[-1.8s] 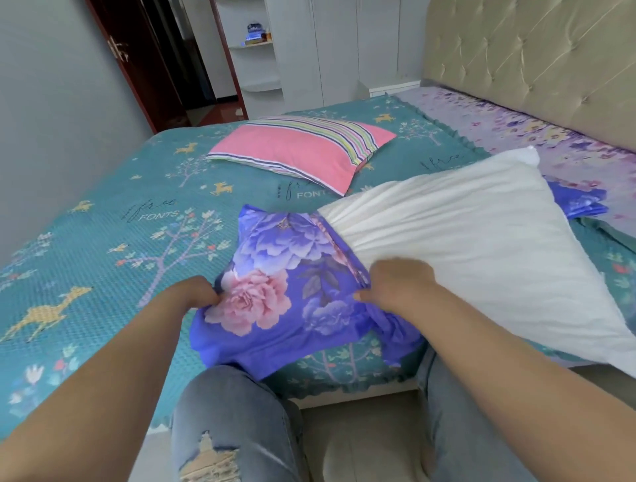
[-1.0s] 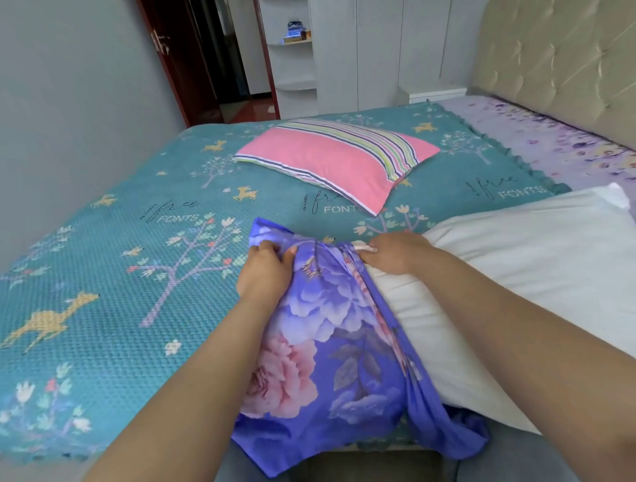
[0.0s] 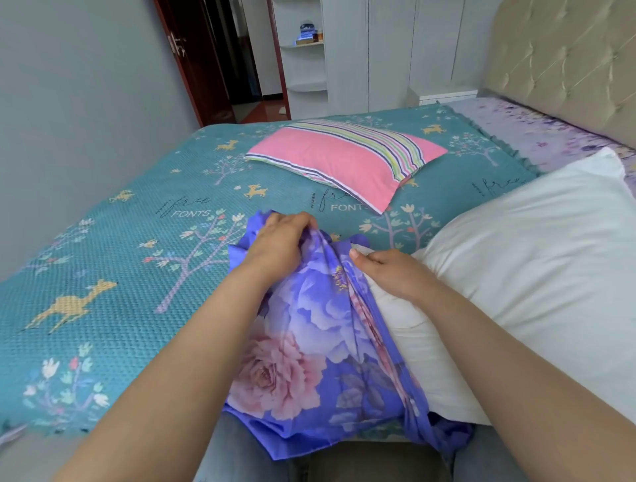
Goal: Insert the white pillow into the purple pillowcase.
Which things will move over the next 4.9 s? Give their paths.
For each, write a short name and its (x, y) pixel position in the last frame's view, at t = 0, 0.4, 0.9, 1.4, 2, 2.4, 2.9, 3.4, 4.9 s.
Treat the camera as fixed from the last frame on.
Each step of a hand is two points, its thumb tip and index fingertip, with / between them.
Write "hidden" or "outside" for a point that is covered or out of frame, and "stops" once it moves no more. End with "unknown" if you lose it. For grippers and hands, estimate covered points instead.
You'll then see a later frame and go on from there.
white pillow: (517, 283) (520, 288) (527, 289) (475, 307) (509, 324) (539, 322) (615, 280) (601, 286) (594, 288)
purple floral pillowcase: (318, 333) (308, 328) (323, 330) (310, 272) (328, 264) (346, 267) (348, 278) (330, 234) (329, 282)
left hand: (304, 243)/(312, 227) (268, 235)/(283, 243) (296, 237)/(297, 247) (234, 184)/(232, 188) (229, 212)/(231, 218) (256, 193)/(239, 183) (328, 173)/(314, 173) (454, 216)/(445, 219) (425, 237)/(415, 232)
right hand: (350, 251)/(359, 264) (355, 263)/(385, 287) (345, 219)/(374, 233) (391, 149)/(392, 159) (435, 161)/(464, 175) (456, 187)/(486, 200) (455, 196)/(478, 210) (442, 229)/(449, 229) (423, 226)/(416, 239)

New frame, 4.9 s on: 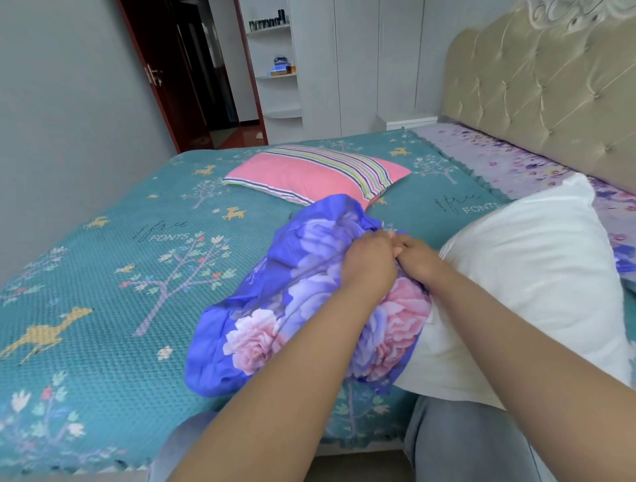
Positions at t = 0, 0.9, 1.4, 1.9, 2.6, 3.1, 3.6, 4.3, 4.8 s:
white pillow: (522, 283) (472, 292) (466, 302) (474, 306) (479, 312) (485, 312) stops
purple floral pillowcase: (303, 293) (292, 298) (296, 298) (294, 303) (285, 312) (290, 324) (296, 325) stops
left hand: (384, 248)/(377, 244) (250, 222)/(262, 222) (248, 238)/(258, 233) (252, 246)/(251, 244) (240, 270)/(247, 266) (273, 241)/(267, 251) (264, 245)/(279, 257) (251, 258)/(259, 260) (284, 267)/(281, 260)
right hand: (384, 239)/(380, 251) (261, 237)/(295, 227) (300, 233)/(307, 246) (299, 240)/(306, 251) (274, 272)/(292, 278) (274, 282)/(282, 292) (270, 296)/(306, 291) (288, 288)/(290, 301) (288, 305)/(274, 302)

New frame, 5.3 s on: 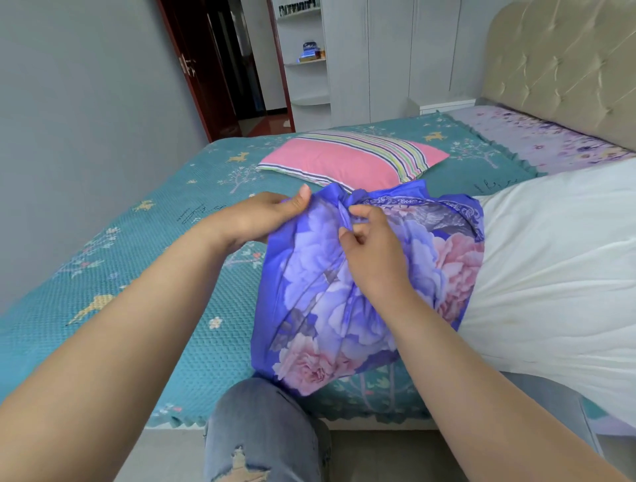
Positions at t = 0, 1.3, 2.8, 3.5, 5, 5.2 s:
white pillow: (547, 278) (576, 225) (493, 248) (485, 250) (488, 245) (499, 234)
purple floral pillowcase: (348, 283) (342, 255) (340, 253) (340, 241) (343, 239) (348, 231)
left hand: (316, 195)/(311, 225) (250, 184)/(247, 194) (318, 268)/(299, 273) (347, 272)/(345, 280) (262, 248)/(259, 261) (257, 216)/(257, 227)
right hand: (344, 225)/(349, 209) (466, 148)/(464, 167) (390, 268)/(400, 244) (358, 293)/(366, 273) (414, 271)/(413, 287) (432, 234)/(423, 246)

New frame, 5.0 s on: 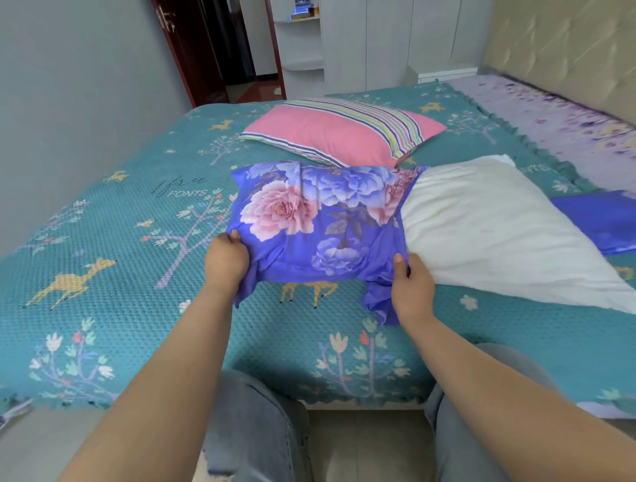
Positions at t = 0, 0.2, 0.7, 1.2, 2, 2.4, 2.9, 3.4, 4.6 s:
white pillow: (482, 229) (495, 216) (500, 221) (500, 224) (499, 222) (495, 202) (503, 210) (519, 213) (570, 97)
purple floral pillowcase: (323, 219) (327, 209) (319, 204) (310, 254) (323, 259) (335, 250) (344, 254) (355, 239) (333, 129)
left hand: (232, 228)/(230, 241) (225, 191)/(227, 203) (188, 169)/(194, 180) (203, 279)/(200, 282) (196, 280)/(190, 286) (306, 216)/(296, 203) (342, 226)/(324, 203) (354, 208)/(339, 185) (294, 114)/(294, 104)
right hand: (399, 255)/(398, 272) (421, 215)/(410, 228) (454, 257)/(451, 254) (439, 269)/(439, 264) (467, 234)/(480, 245) (409, 178)/(412, 192) (438, 187)/(455, 180) (461, 197)/(469, 195) (445, 136)/(469, 153)

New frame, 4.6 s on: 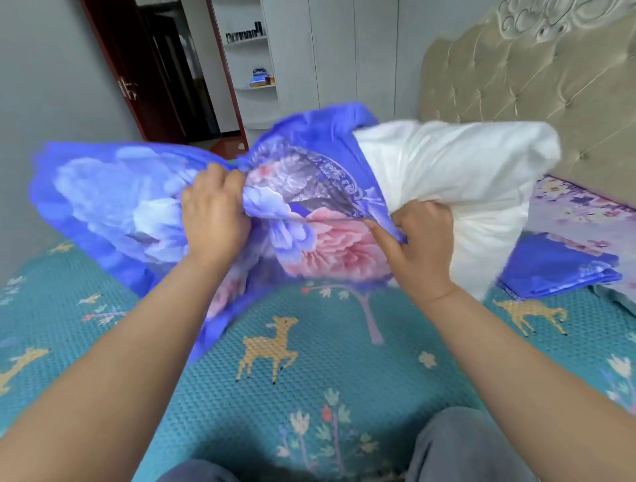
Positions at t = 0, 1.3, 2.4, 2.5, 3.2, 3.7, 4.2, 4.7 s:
white pillow: (467, 184) (381, 293) (377, 291) (381, 292) (381, 286) (385, 293) (324, 338) (289, 386)
purple floral pillowcase: (268, 214) (258, 288) (253, 310) (253, 316) (247, 303) (260, 300) (266, 251) (262, 273)
left hand: (232, 199)/(232, 189) (329, 282)/(332, 294) (209, 330)/(217, 349) (218, 356)/(210, 373) (344, 305)/(337, 317) (257, 317)/(222, 341) (225, 267)/(227, 253) (301, 350)/(284, 357)
right hand: (369, 218)/(393, 232) (343, 306)/(333, 297) (344, 299)/(338, 293) (345, 296)/(339, 294) (340, 328)/(342, 325) (380, 300)/(418, 292) (300, 403)/(308, 377) (331, 302)/(306, 261)

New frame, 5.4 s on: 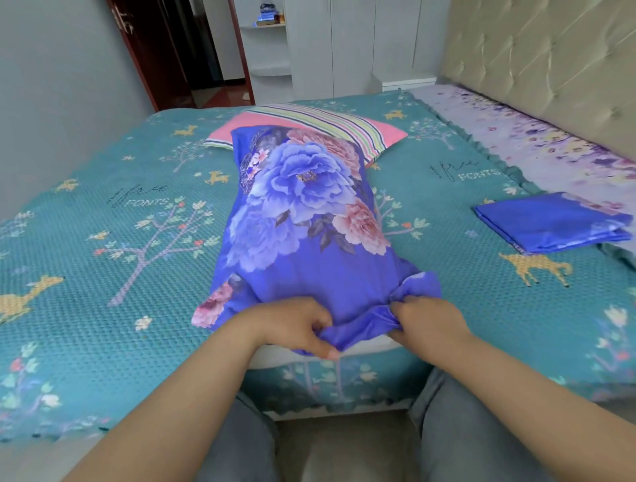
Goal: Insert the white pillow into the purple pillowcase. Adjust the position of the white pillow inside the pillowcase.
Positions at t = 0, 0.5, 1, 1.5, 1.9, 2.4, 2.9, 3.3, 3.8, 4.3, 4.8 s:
white pillow: (363, 348) (363, 348) hidden hidden hidden hidden hidden hidden hidden (316, 295) (324, 294)
purple floral pillowcase: (308, 238) (310, 251) (309, 255) (306, 256) (303, 258) (303, 268) (307, 265) (304, 264) (303, 219) (291, 198) (302, 195)
left hand: (343, 354)/(325, 343) (340, 383)/(339, 383) (307, 295)/(300, 293) (221, 333)/(208, 324) (201, 319)/(202, 325) (195, 376)/(204, 349) (316, 353)/(281, 291) (272, 356)/(224, 310) (305, 301)/(309, 310) (377, 352)/(385, 331) (291, 260)/(275, 239)
right hand: (390, 326)/(394, 313) (426, 345)/(416, 340) (371, 280)/(370, 270) (324, 319)/(328, 287) (324, 316)/(329, 284) (356, 312)/(348, 284) (363, 295)/(398, 274) (377, 290)/(392, 300) (309, 201)/(304, 174) (312, 250)/(310, 225) (336, 252)/(345, 238)

